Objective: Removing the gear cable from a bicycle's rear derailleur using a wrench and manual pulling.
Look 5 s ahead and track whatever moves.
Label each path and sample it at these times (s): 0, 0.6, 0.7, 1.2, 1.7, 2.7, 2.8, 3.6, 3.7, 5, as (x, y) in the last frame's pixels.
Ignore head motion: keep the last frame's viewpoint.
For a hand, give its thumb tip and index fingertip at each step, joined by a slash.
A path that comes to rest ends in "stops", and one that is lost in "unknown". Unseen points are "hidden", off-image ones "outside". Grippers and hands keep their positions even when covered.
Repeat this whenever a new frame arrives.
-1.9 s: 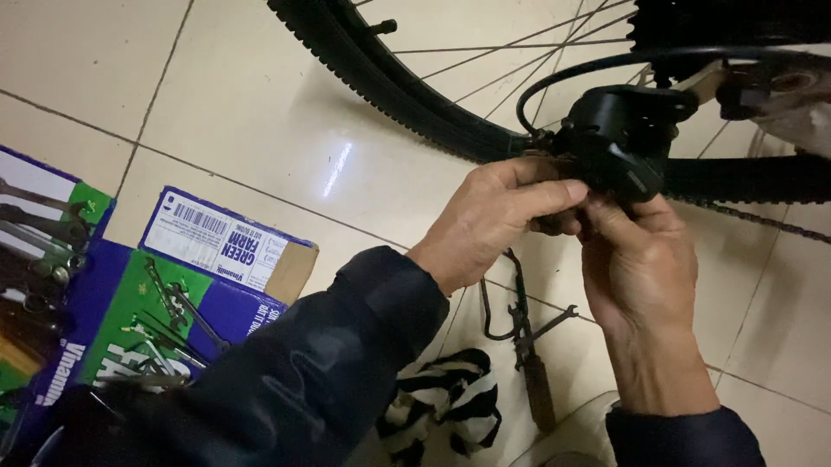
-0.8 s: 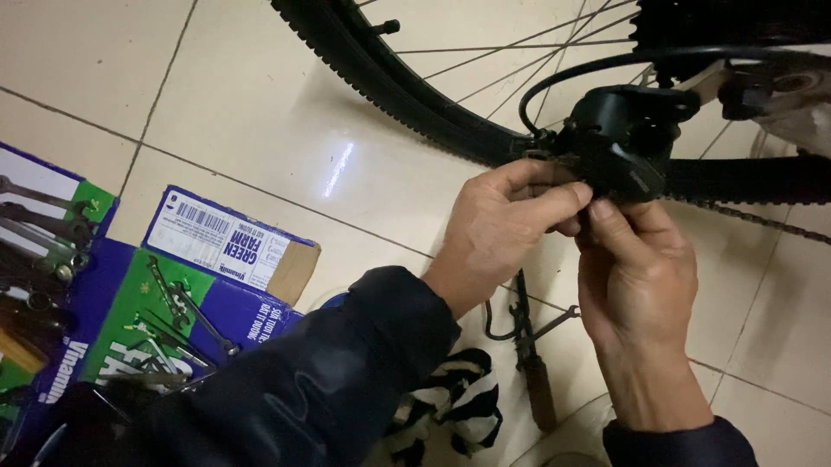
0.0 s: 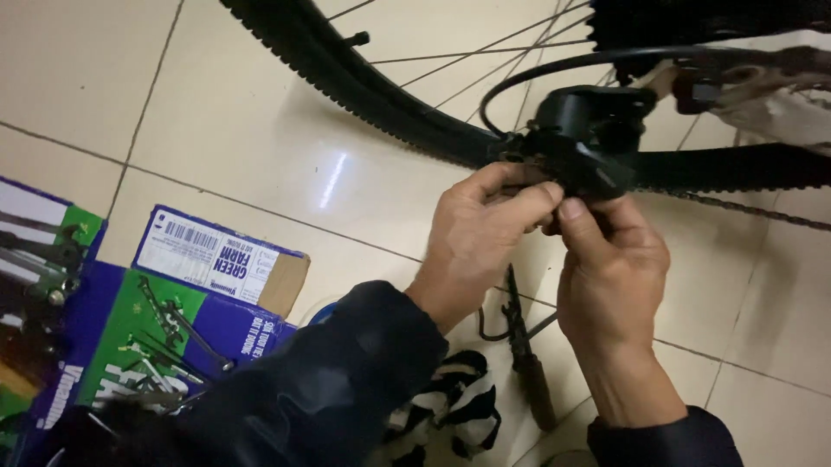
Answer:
left hand: (556, 191)/(561, 181) (555, 188)/(555, 185) (557, 189)/(558, 185) (556, 188)/(557, 180) (555, 188)/(550, 180) (554, 193)/(544, 160) (557, 193)/(544, 163) (555, 188)/(531, 158) (555, 189)/(527, 156) (558, 188)/(537, 163)
right hand: (566, 204)/(565, 192) (563, 202)/(558, 184) (566, 202)/(563, 199) (570, 205)/(565, 192) (568, 206)/(567, 198) (561, 204)/(572, 198) (562, 208)/(570, 198) (572, 209)/(576, 202) (573, 211)/(578, 202) (590, 213)/(587, 218)

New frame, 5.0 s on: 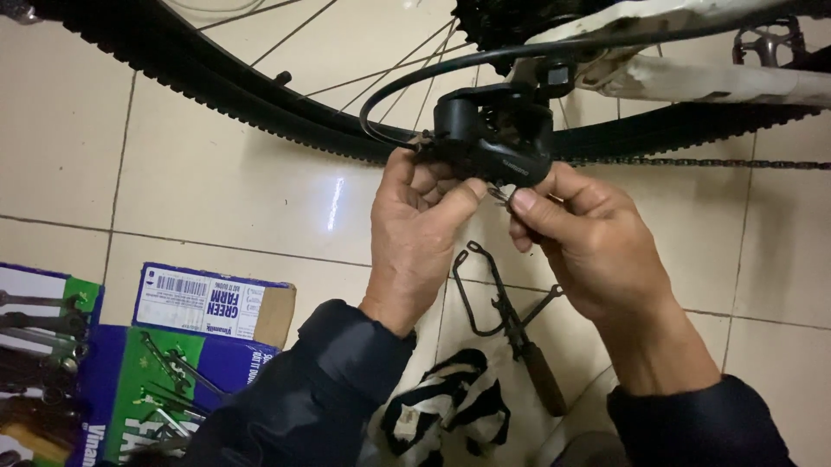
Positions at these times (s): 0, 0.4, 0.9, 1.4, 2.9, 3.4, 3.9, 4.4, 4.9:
left hand: (478, 182)/(454, 162) (477, 180)/(450, 166) (476, 182)/(451, 166) (475, 183)/(444, 175) (478, 185)/(475, 170) stops
right hand: (516, 199)/(513, 205) (513, 204)/(504, 180) (516, 200)/(497, 198) (502, 198)/(497, 195) (489, 228)/(492, 196) (475, 231)/(488, 210) (490, 212)/(488, 218) (495, 210)/(493, 201) (499, 236)/(495, 212)

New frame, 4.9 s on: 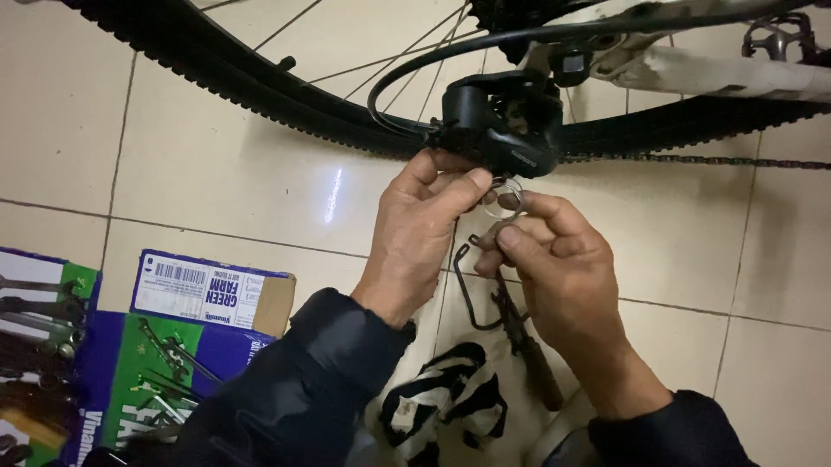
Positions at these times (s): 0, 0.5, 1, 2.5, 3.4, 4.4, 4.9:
right hand: (505, 230)/(500, 204) (500, 216)/(510, 205) (527, 205)/(529, 202) (512, 222)/(504, 217) (510, 232)/(495, 211) (539, 184)/(533, 191) (561, 185)/(560, 176)

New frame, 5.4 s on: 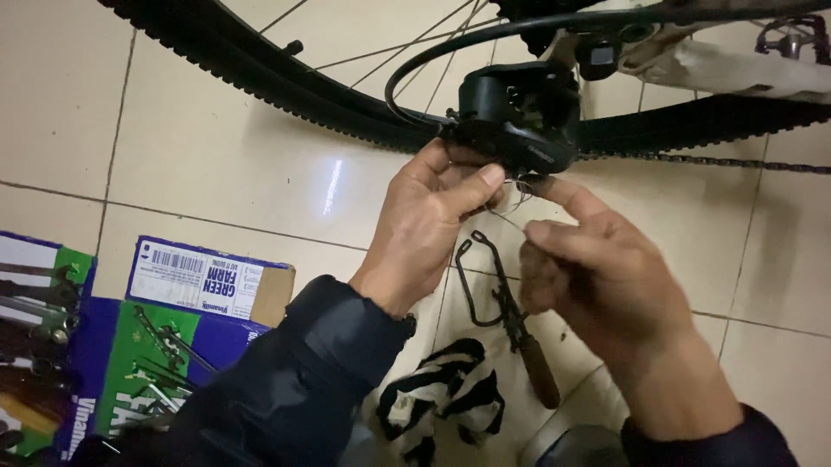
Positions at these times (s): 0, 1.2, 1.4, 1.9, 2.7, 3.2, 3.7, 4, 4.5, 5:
thin silver gear cable: (512, 204) (529, 196) (525, 210) (532, 216) (532, 235) (537, 224) (546, 225) (551, 229) (572, 227) (568, 245)
right hand: (532, 232)/(517, 183) (576, 213)/(559, 225) (545, 233)/(529, 247) (539, 219)/(528, 226) (544, 239)/(533, 231) (558, 224)/(546, 230) (540, 236)/(567, 236) (548, 256)/(568, 240) (593, 242)/(598, 226) (584, 231)/(571, 219)

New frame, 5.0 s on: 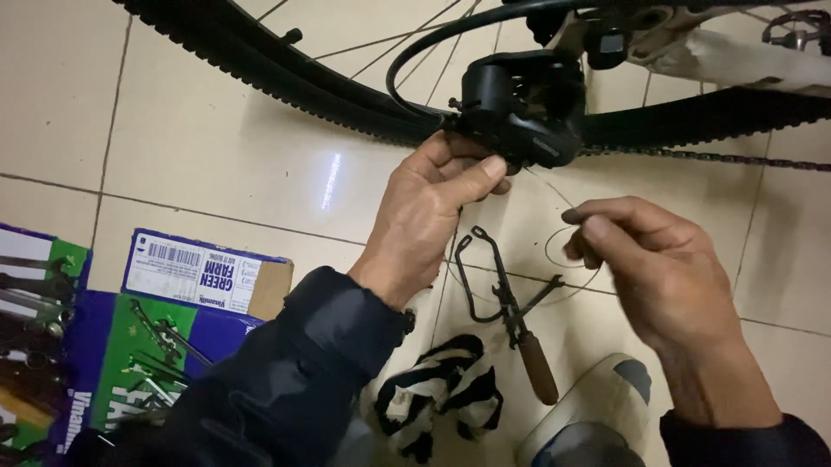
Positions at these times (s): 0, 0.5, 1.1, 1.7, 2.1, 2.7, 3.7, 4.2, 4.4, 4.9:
thin silver gear cable: (571, 240) (569, 250) (588, 229) (547, 210) (542, 222) (538, 243) stops
left hand: (498, 165)/(497, 153) (499, 165)/(498, 152) (497, 164)/(498, 149) (497, 166)/(497, 151) (499, 164)/(498, 149) (499, 160)/(505, 142) (495, 163)/(511, 160) (498, 167)/(498, 167) (497, 171)/(505, 167) (505, 172)/(501, 172)
right hand: (588, 225)/(574, 213) (600, 292)/(581, 261) (590, 233)/(585, 228) (535, 215)/(521, 186) (551, 184)/(546, 185) (553, 179)/(579, 124) (539, 179)/(567, 142) stops

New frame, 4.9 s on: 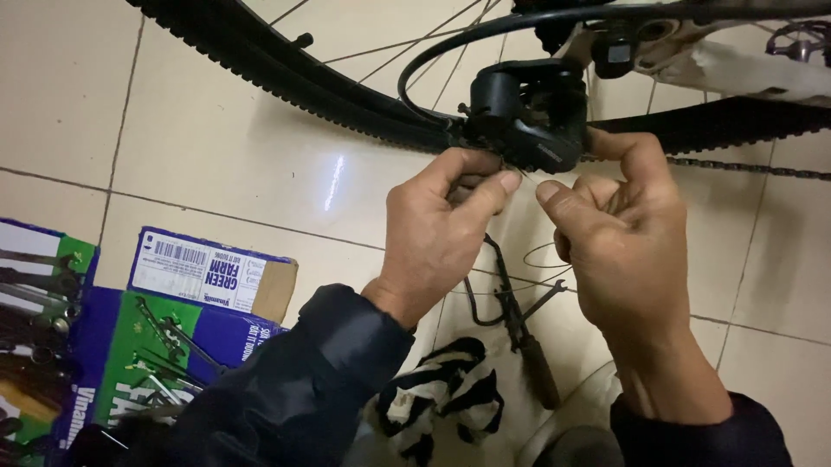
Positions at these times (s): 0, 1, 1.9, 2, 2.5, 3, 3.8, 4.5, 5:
thin silver gear cable: (541, 252) (541, 251) (544, 249) (543, 248) (507, 223) (555, 212) (523, 180) (526, 182) (574, 212)
left hand: (511, 176)/(507, 177) (500, 168)/(516, 170) (501, 166)/(508, 160) (502, 164)/(507, 160) (499, 164)/(504, 149) (499, 160)/(490, 164) (503, 172)/(510, 162) (505, 169)/(503, 163) (507, 163)/(499, 153)
right hand: (549, 185)/(571, 152) (546, 184)/(569, 151) (553, 179)/(576, 149) (557, 179)/(574, 148) (535, 200)/(584, 167) (496, 180)/(520, 167) (505, 164)/(500, 175) (508, 165)/(500, 178) (540, 179)/(531, 185)

